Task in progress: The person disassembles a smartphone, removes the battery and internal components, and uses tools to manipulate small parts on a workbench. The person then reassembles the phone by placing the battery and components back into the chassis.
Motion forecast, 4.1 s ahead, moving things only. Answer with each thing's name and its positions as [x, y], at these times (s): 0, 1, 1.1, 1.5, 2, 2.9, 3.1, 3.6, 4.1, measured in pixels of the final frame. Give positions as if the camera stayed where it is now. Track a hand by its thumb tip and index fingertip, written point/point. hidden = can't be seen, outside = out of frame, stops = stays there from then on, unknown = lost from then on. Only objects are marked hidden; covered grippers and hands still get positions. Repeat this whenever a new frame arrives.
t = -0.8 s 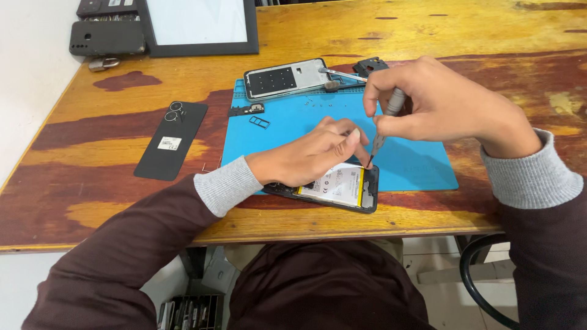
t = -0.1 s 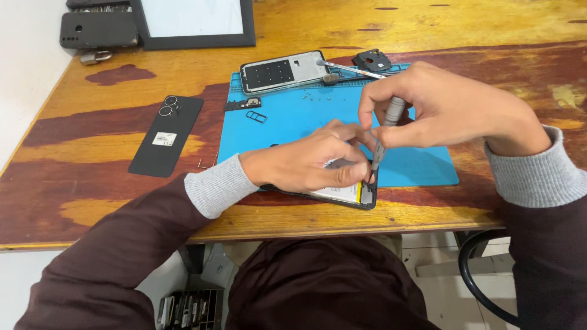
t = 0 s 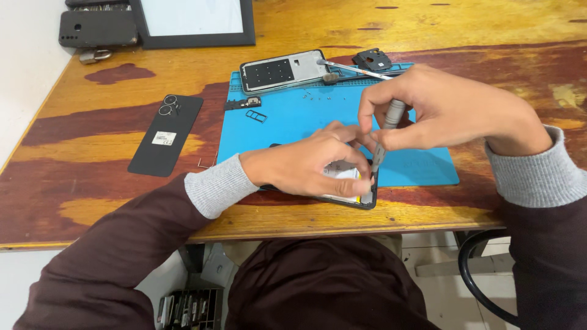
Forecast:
gray precision screwdriver: [386, 133] [386, 164] [385, 171] [387, 155] [371, 150] [378, 141] [374, 134] [305, 105] [281, 103]
opened smartphone with exposed battery: [321, 181] [319, 178] [317, 178] [315, 175] [309, 163] stops
thin white and black hand tool: hidden [376, 100] [376, 100] [376, 100] [376, 100] hidden hidden [396, 108] [397, 100]
left hand: [365, 193]/[365, 186] [349, 234]/[358, 203] [353, 219]/[360, 202] [350, 209]/[354, 192] [350, 186]/[348, 170] [351, 186]/[348, 170] [362, 186]/[356, 156] [309, 112]/[288, 110] [285, 106]/[267, 107]
right hand: [384, 141]/[370, 135] [391, 178]/[385, 172] [391, 186]/[387, 181] [379, 168]/[365, 161] [351, 148]/[341, 145] [354, 119]/[358, 115] [357, 118]/[355, 117] [437, 129]/[450, 112] [428, 114]/[429, 106]

